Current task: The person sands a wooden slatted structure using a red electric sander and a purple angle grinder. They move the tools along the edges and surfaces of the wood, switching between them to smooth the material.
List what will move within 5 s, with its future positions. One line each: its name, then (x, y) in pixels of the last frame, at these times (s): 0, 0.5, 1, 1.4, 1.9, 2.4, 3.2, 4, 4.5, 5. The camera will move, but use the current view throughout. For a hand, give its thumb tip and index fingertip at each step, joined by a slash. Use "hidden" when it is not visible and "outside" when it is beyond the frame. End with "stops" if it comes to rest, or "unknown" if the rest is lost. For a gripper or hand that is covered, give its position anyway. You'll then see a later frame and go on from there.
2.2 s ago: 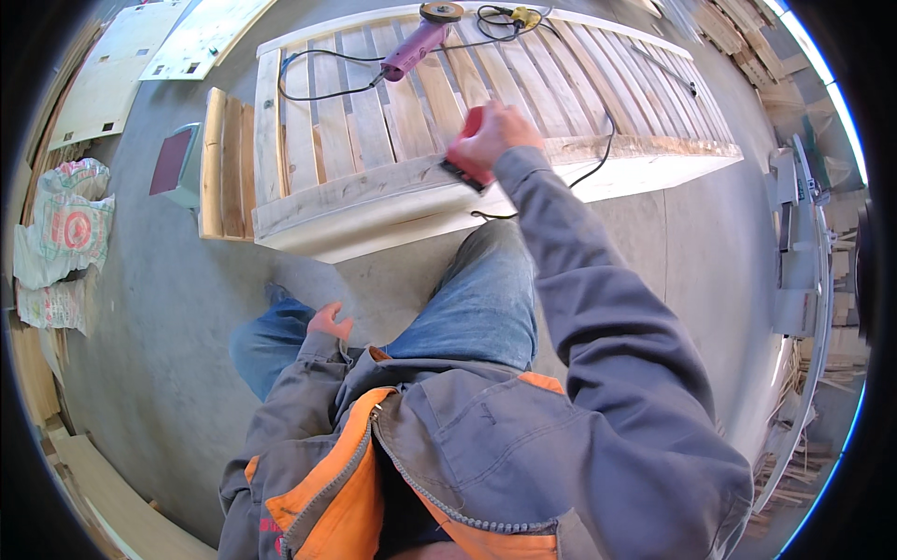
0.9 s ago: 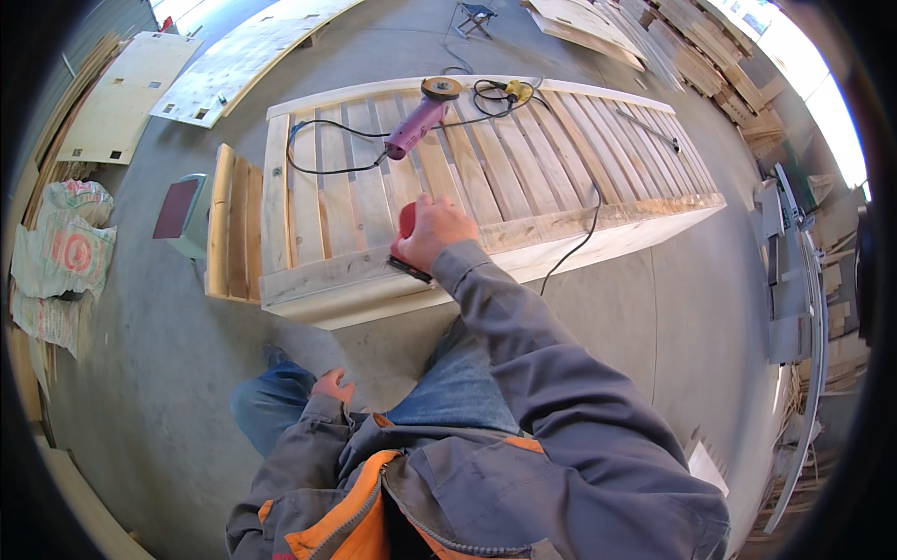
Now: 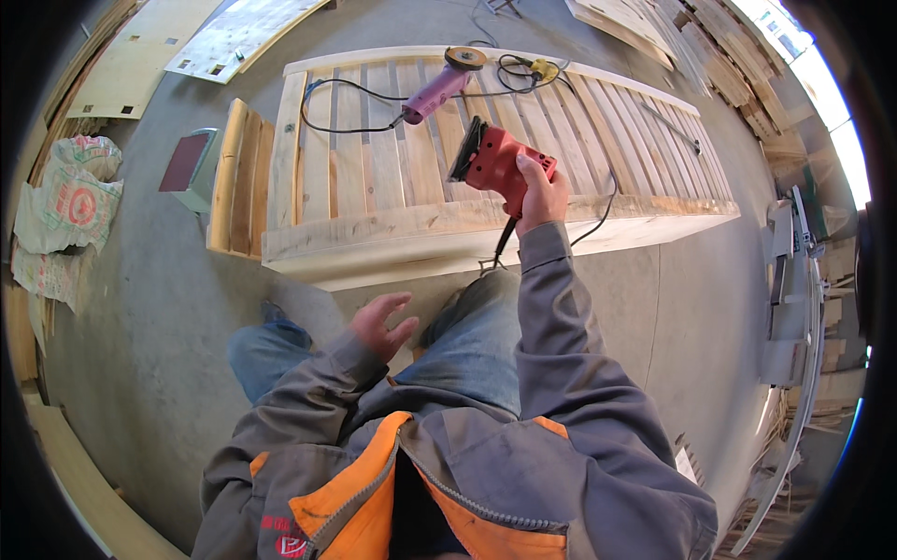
red electric sander: (498, 161) (483, 193) (476, 217) (471, 223) (487, 239) (493, 232) (583, 136) stops
left hand: (412, 325)/(406, 296) (468, 281)/(455, 247) (459, 302)/(447, 273) (474, 306)/(480, 277) (500, 243)/(509, 233) (495, 240)/(506, 224) (381, 351)/(376, 339) (387, 352)/(381, 339) (387, 354)/(381, 341) (399, 246)/(391, 219)
right hand: (521, 156)/(523, 156) (515, 190)/(502, 185) (498, 214)/(515, 198) (478, 233)/(519, 207) (452, 254)/(486, 214) (461, 243)/(493, 210) (606, 144)/(597, 141) (604, 136)/(594, 139) (603, 140)/(597, 143) (615, 149)/(611, 158)

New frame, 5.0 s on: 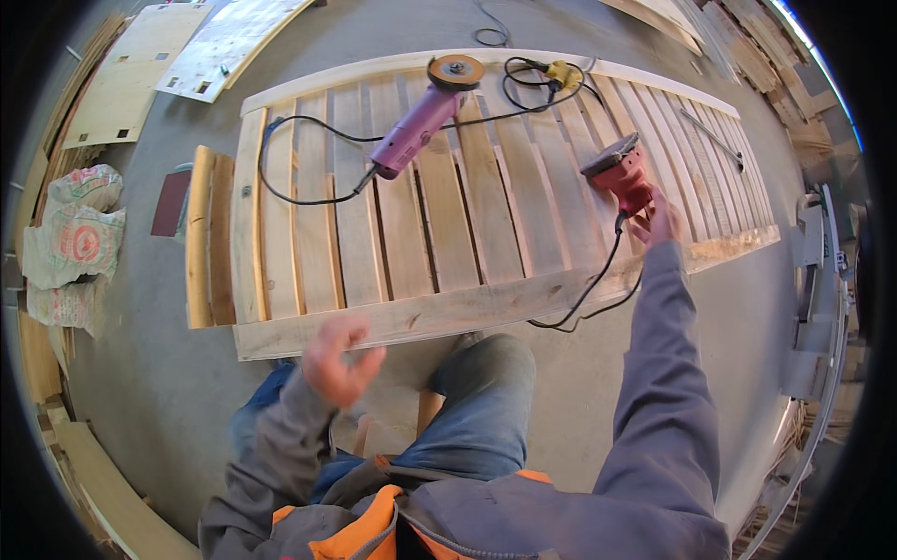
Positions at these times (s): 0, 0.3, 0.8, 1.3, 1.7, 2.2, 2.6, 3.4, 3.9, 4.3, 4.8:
purple angle grinder: (422, 122) (422, 122) (424, 117) (475, 260) (597, 531) outside (501, 458) (457, 419) (459, 431) (446, 429) (449, 432)
left hand: (376, 353)/(363, 323) (398, 179)/(358, 121) (416, 170)/(397, 157) (439, 386)/(442, 302) outside/(530, 526) (474, 489)/(478, 480) (429, 483)/(444, 445) (429, 495)/(439, 440) (428, 487)/(437, 457) (424, 490)/(432, 458) (416, 487)/(429, 460)
right hand: (654, 186)/(648, 193) (660, 267)/(666, 257) (629, 336)/(638, 322) (545, 404)/(540, 295) outside/(612, 492) unknown

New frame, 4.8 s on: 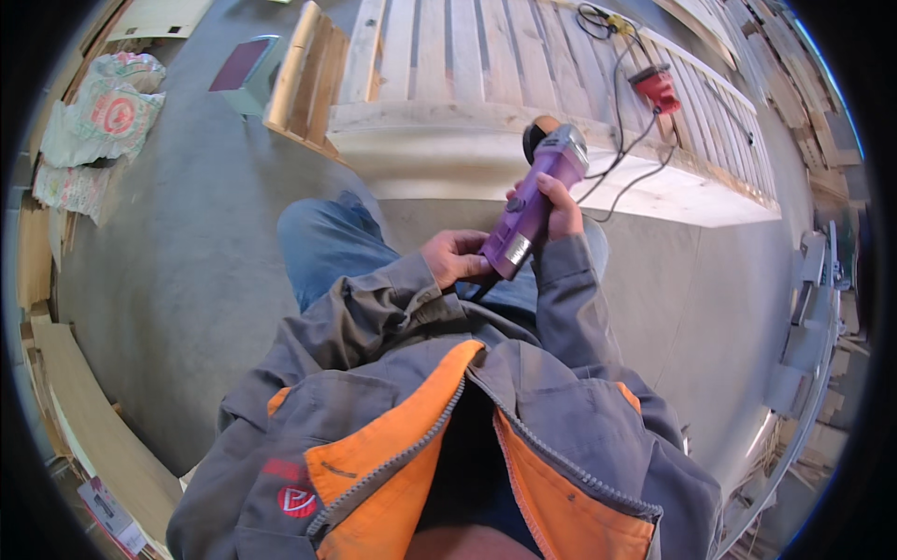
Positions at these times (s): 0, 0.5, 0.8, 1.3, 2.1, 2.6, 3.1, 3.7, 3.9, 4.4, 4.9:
purple angle grinder: (533, 204) (529, 203) (529, 201) (527, 195) (522, 192) (522, 194) (429, 182) (334, 199) (335, 199) stops
left hand: (492, 263)/(502, 247) (480, 256)/(497, 242) (482, 257)/(496, 242) (482, 261)/(496, 245) (484, 273)/(495, 249) (484, 281)/(495, 250) (456, 247)/(447, 231) (370, 248)/(364, 239) stops
right hand: (540, 174)/(521, 179) (539, 173)/(524, 176) (537, 173)/(521, 178) (531, 172)/(513, 176) (520, 173)/(510, 177) (511, 181)/(512, 179) (406, 189)/(415, 180) (317, 201)/(327, 198) stops

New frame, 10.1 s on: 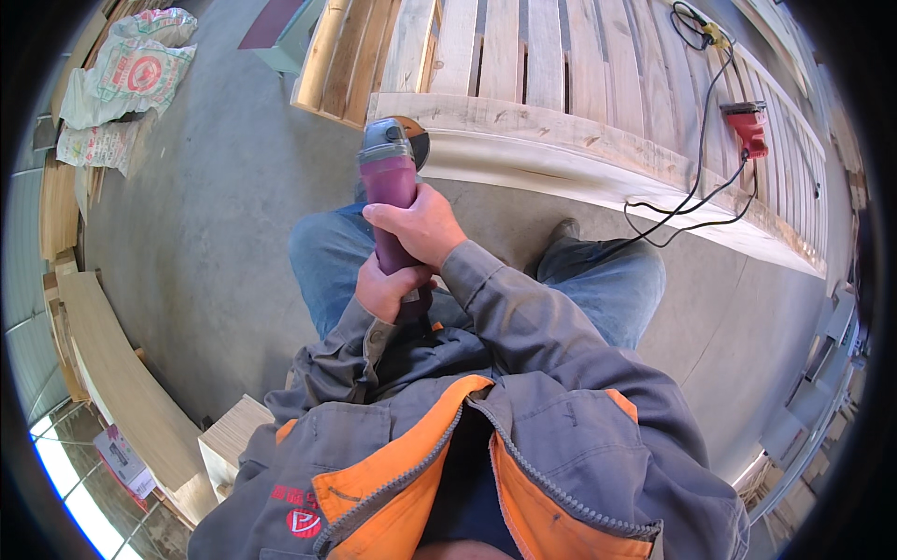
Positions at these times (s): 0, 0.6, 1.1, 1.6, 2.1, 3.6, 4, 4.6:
purple angle grinder: (391, 199) (389, 200) (390, 201) (400, 199) (401, 198) (410, 200) (414, 201) (420, 199)
left hand: (426, 271)/(423, 250) (425, 271)/(423, 252) (423, 273)/(420, 251) (431, 273)/(426, 250) (429, 274)/(427, 250) (438, 276)/(434, 252) (444, 278)/(439, 255) (448, 277)/(443, 255)
right hand: (372, 209)/(387, 201) (370, 210)/(385, 202) (369, 211)/(384, 204) (378, 209)/(395, 202) (378, 208)/(395, 202) (389, 208)/(405, 203) (394, 210)/(410, 202) (399, 210)/(413, 204)

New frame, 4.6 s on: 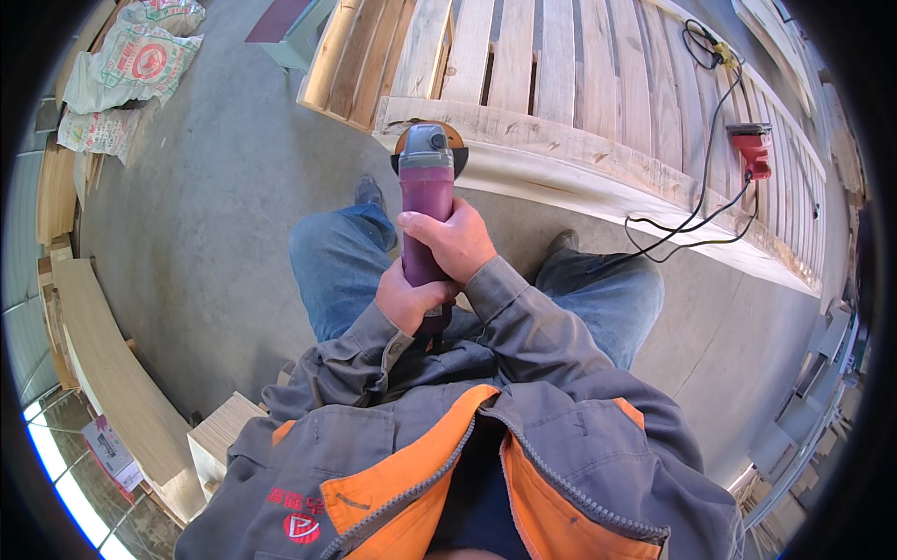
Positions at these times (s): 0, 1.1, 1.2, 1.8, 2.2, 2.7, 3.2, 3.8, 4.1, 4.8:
purple angle grinder: (428, 207) (433, 210) (434, 210) (437, 210) (440, 209) (444, 210) (448, 210) (453, 210) (466, 210) (451, 210)
left hand: (452, 287)/(448, 265) (456, 291)/(453, 264) (457, 291)/(454, 264) (461, 291)/(456, 263) (462, 291)/(457, 262) (465, 292)/(458, 265) (468, 293)/(462, 266) (472, 292)/(466, 267) (477, 294)/(472, 267) (466, 292)/(466, 268)

